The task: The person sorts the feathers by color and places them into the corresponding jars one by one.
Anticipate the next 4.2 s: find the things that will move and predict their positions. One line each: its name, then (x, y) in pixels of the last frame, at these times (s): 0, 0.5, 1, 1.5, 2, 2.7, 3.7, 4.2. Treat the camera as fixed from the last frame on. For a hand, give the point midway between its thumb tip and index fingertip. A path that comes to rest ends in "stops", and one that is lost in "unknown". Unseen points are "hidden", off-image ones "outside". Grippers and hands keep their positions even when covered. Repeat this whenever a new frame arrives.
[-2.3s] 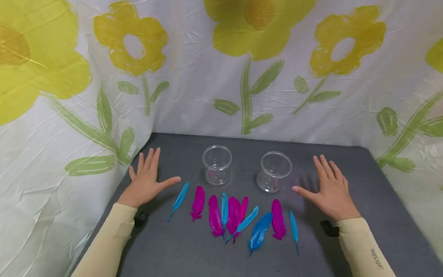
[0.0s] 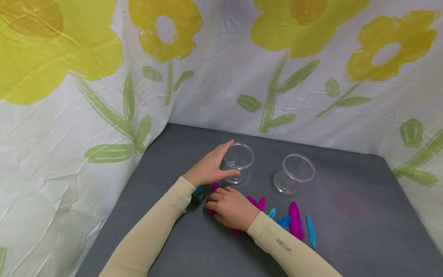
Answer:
small magenta feather: (214, 194) (214, 195) (216, 196) (221, 202) (236, 186) (242, 162) (235, 167) (235, 167)
right hand: (206, 209) (208, 208) (211, 210) (219, 210) (238, 190) (238, 164) (240, 161) (239, 177)

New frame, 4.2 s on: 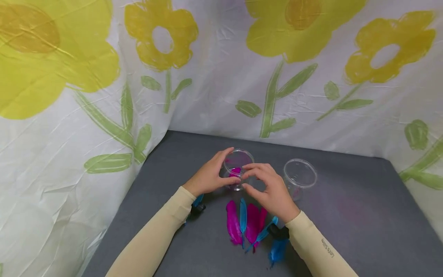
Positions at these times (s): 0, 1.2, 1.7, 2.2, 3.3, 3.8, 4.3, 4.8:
long magenta feather: (233, 222) (233, 222) (236, 221) (237, 218) (246, 204) (250, 182) (247, 166) (243, 164)
right hand: (238, 183) (231, 241) (231, 240) (227, 238) (237, 208) (247, 184) (247, 165) (243, 163)

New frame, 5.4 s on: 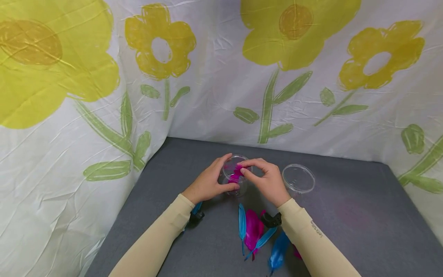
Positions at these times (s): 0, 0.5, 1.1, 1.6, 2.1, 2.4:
slim light blue feather: (264, 239) (264, 239) (264, 239) (268, 236) (272, 234) (280, 236)
right hand: (236, 168) (239, 176) (248, 221) (243, 253) (249, 259) (258, 263)

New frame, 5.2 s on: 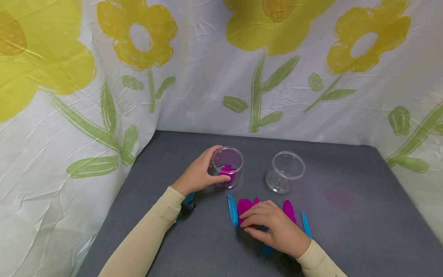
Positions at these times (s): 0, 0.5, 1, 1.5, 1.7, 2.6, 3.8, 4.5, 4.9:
broad magenta feather: (244, 209) (243, 199) (234, 181) (223, 168) (222, 168) (225, 171) (227, 171) hidden hidden
right hand: (239, 230) (244, 204) (237, 186) (223, 170) (222, 168) (222, 163) (244, 206) (248, 223) (248, 224)

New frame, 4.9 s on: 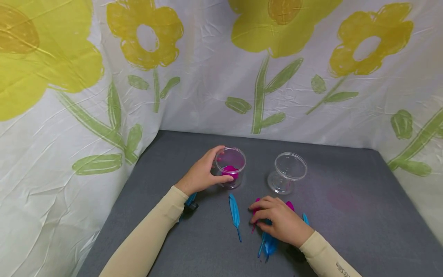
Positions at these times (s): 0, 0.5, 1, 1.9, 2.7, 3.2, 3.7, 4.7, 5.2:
narrow magenta feather: (255, 212) (255, 213) (256, 213) (250, 217) (240, 197) (234, 177) (230, 171) stops
right hand: (250, 224) (249, 225) (249, 225) (246, 224) (237, 199) (233, 180) (230, 169) stops

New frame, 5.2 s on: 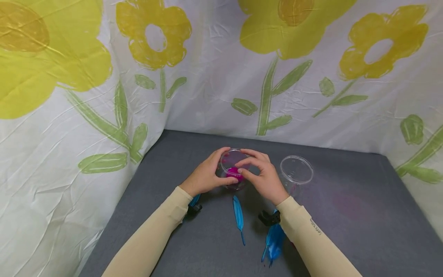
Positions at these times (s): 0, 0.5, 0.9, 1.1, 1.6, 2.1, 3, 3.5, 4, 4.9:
fluffy magenta feather: (310, 241) (310, 241) (310, 241) (310, 241) (310, 241) (319, 234) (319, 232) (320, 231) (323, 231) (278, 206)
right hand: (234, 168) (245, 181) (268, 205) (280, 215) (293, 237) (293, 243) (294, 246) (293, 241) (284, 229) (252, 200)

